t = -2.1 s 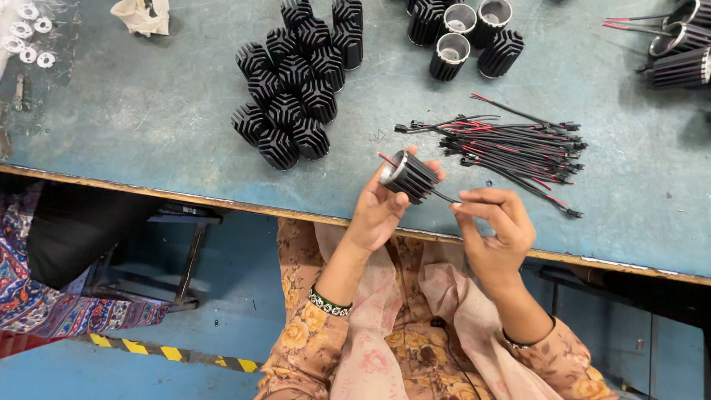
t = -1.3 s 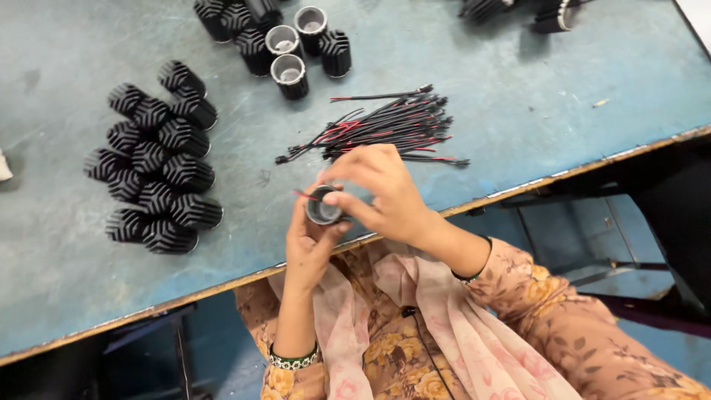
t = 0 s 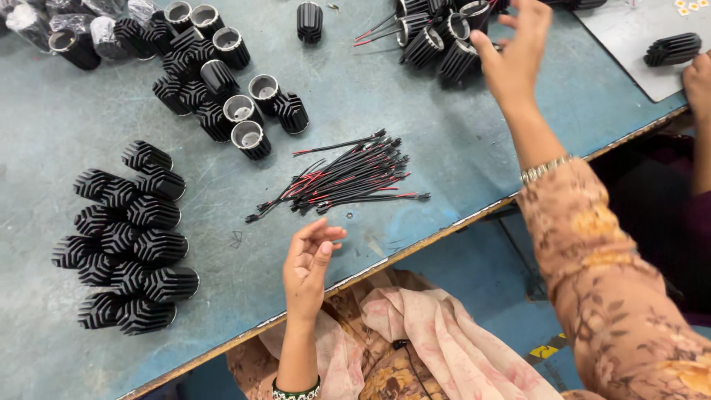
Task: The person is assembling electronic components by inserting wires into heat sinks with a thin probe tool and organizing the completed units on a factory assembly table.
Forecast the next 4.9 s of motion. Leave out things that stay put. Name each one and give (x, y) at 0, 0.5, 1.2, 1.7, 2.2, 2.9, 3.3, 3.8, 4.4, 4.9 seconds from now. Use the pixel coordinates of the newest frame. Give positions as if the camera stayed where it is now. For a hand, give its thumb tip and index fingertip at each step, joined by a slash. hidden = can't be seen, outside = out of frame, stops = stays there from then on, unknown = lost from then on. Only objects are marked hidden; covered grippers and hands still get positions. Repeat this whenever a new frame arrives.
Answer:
black finned heat sink: (454, 113) (474, 91) stops
black and red connector wire: (463, 108) (481, 116) stops
black finned heat sink: (291, 112) (291, 112) (328, 224) (332, 234) (341, 218) stops
left hand: (329, 244)/(324, 222) (333, 246)/(332, 227) (340, 253)/(294, 224) (340, 258)/(296, 226) (312, 257)/(303, 238) (301, 256)/(297, 242) (306, 249)/(310, 240) (305, 258)/(301, 251) (289, 282)/(291, 265) (290, 287)/(289, 272)
right hand: (477, 39)/(506, 1) (308, 132)/(309, 97) (341, 204)/(312, 223) (348, 208)/(323, 215) (355, 201)/(334, 200) (351, 198)/(331, 202) (349, 200)/(329, 204) stops

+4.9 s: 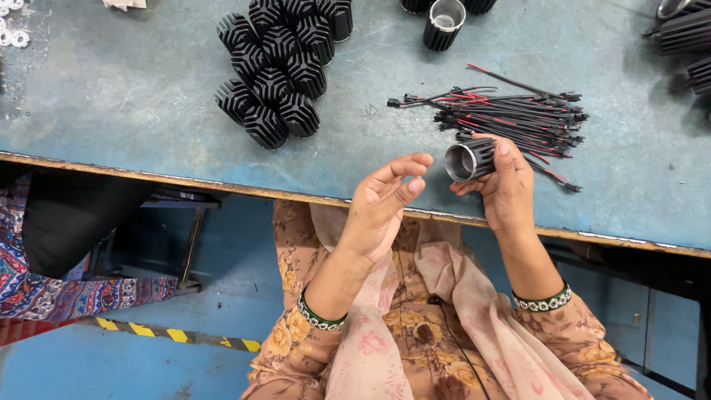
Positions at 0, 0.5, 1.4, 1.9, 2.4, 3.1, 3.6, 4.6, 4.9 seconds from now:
black finned heat sink: (470, 159) (468, 160) (463, 166) (408, 144) (405, 129) (400, 127) (409, 123) (408, 122) (410, 129)
black and red connector wire: (522, 86) (522, 86) (522, 86) (515, 77) (493, 117) (459, 183) (479, 174) (493, 173) (489, 173)
left hand: (416, 186)/(420, 174) (416, 188)/(418, 175) (460, 204)/(439, 140) (410, 153)/(405, 125) (372, 123)/(420, 114) (384, 126)/(411, 108) (388, 124)/(426, 110) (380, 121)/(430, 112) (390, 133)/(425, 112)
right hand: (505, 144)/(476, 139) (504, 145)/(475, 140) (496, 151)/(462, 147) (517, 84)/(522, 72) (511, 137)/(514, 137) (471, 202)/(468, 185) (491, 192)/(492, 183) (493, 191)/(504, 176) (494, 190)/(502, 177)

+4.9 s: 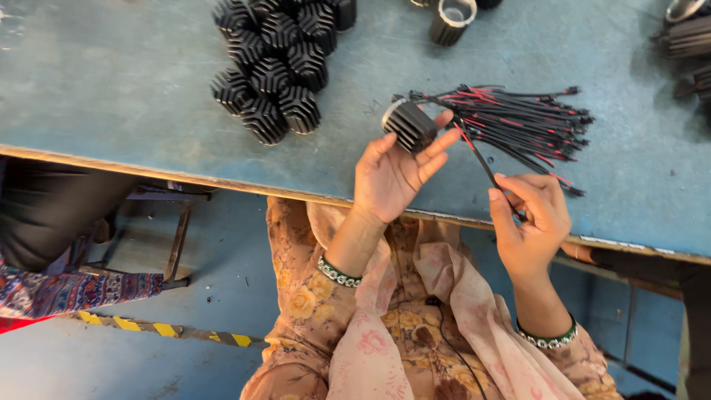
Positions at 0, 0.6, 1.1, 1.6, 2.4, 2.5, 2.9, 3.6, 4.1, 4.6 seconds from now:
black finned heat sink: (409, 126) (392, 122) (392, 122) (398, 129) (401, 139) (403, 140) (402, 145) (422, 149) (422, 148) (442, 153)
black and red connector wire: (489, 172) (457, 178) (451, 179) (448, 179) (447, 181) (448, 179) (446, 180) (455, 181) (455, 171) (437, 131)
left hand: (388, 129)/(424, 107) (360, 120)/(407, 102) (361, 118)/(410, 100) (365, 127)/(410, 101) (368, 146)/(405, 112) (371, 151)/(408, 116) (374, 158)/(404, 117) (401, 159)/(426, 123) (406, 161)/(417, 126) (443, 174)/(438, 136)
right hand: (493, 190)/(502, 177) (467, 201)/(470, 187) (459, 194)/(465, 181) (456, 192)/(459, 184) (458, 199)/(460, 191) (459, 197)/(461, 189) (462, 198)/(463, 189) (456, 190)/(469, 189) (460, 191)/(473, 174) (456, 184)/(459, 172)

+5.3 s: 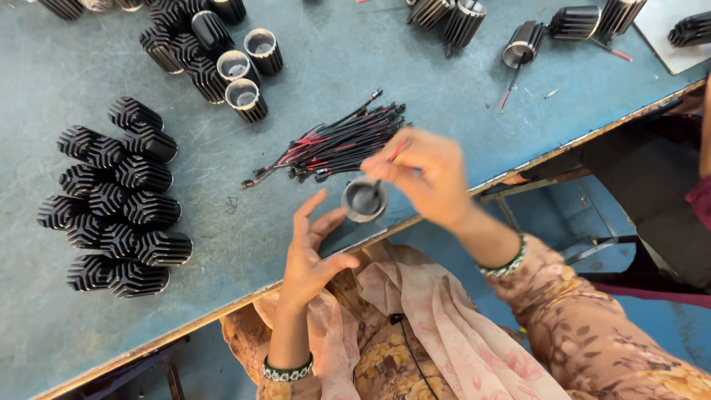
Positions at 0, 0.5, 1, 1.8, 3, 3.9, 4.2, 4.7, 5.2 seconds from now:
black finned heat sink: (263, 51) (263, 51) (263, 51) (263, 51) (279, 192) (243, 223) (242, 225) (245, 221) (230, 229)
black and red connector wire: hidden hidden hidden hidden hidden hidden (340, 122) (328, 199) (318, 232)
left hand: (356, 253)/(326, 199) (337, 238)/(335, 214) (335, 239)/(333, 217) (334, 237)/(333, 215) (306, 224)/(283, 191) (251, 226)/(259, 206) (244, 229)/(265, 199) (239, 221)/(275, 191) (226, 231)/(257, 194)

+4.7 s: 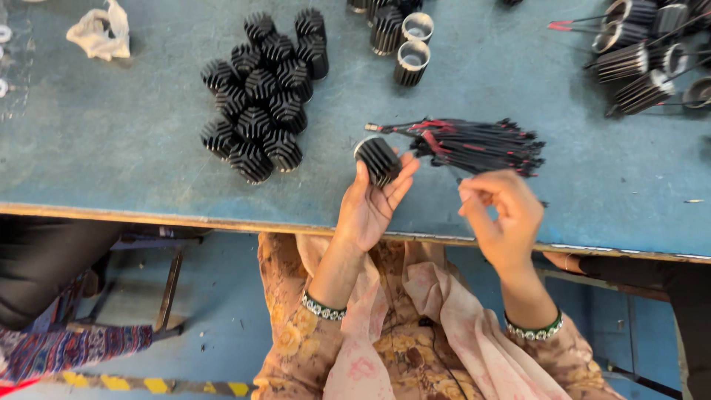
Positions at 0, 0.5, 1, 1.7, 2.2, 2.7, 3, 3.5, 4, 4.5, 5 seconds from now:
black finned heat sink: (378, 161) (370, 160) (362, 159) (368, 153) (362, 156) (367, 156) (369, 157) (372, 156) (373, 156) (375, 156) (398, 164)
black and red connector wire: (457, 178) (425, 203) (431, 208) (418, 205) (421, 203) (419, 206) (424, 204) (425, 190) (430, 185) stops
left hand: (357, 161)/(394, 151) (349, 163)/(384, 145) (329, 160)/(380, 140) (340, 153)/(385, 140) (332, 154)/(385, 145) (334, 155)/(386, 148) (336, 156)/(386, 146) (338, 154)/(390, 149) (338, 156)/(388, 147) (341, 157)/(390, 149) (374, 170)/(396, 152)
right hand: (468, 188)/(470, 183) (436, 216)/(438, 209) (440, 219)/(442, 211) (428, 216)/(430, 209) (432, 215)/(433, 208) (431, 217)/(431, 209) (436, 216)/(437, 208) (438, 201)/(438, 195) (444, 192)/(440, 190) (435, 189)/(438, 183) (423, 181)/(435, 174)

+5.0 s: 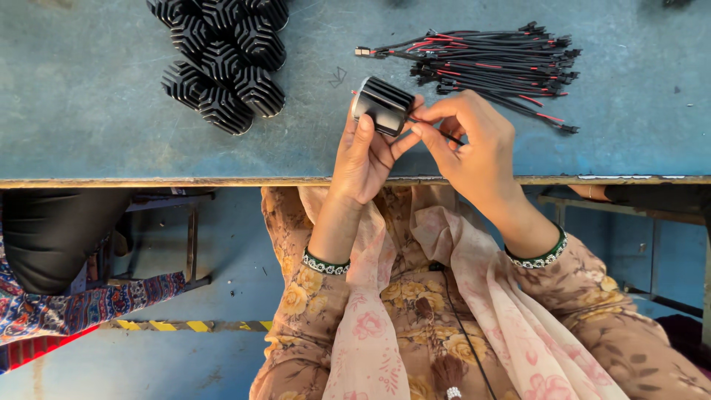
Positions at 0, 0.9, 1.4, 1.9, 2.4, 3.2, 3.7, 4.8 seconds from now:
black finned heat sink: (384, 106) (439, 157) (494, 147) hidden hidden hidden hidden hidden
black and red connector wire: (422, 122) (428, 127) (528, 110) hidden hidden hidden hidden hidden
black finned heat sink: outside outside outside outside outside (395, 92) (351, 111) (346, 106)
left hand: (359, 115)/(385, 91) (435, 187)/(435, 134) (453, 201)/(443, 106) (424, 165)/(427, 128) (422, 166)/(429, 133) (376, 133)/(366, 93) (338, 125)/(350, 104) (314, 115)/(366, 97)
right hand: (417, 123)/(430, 113) (460, 145)/(460, 121) (547, 97)/(543, 101) outside outside (400, 99)/(398, 2) (484, 77)/(484, 63) (408, 173)/(402, 155)

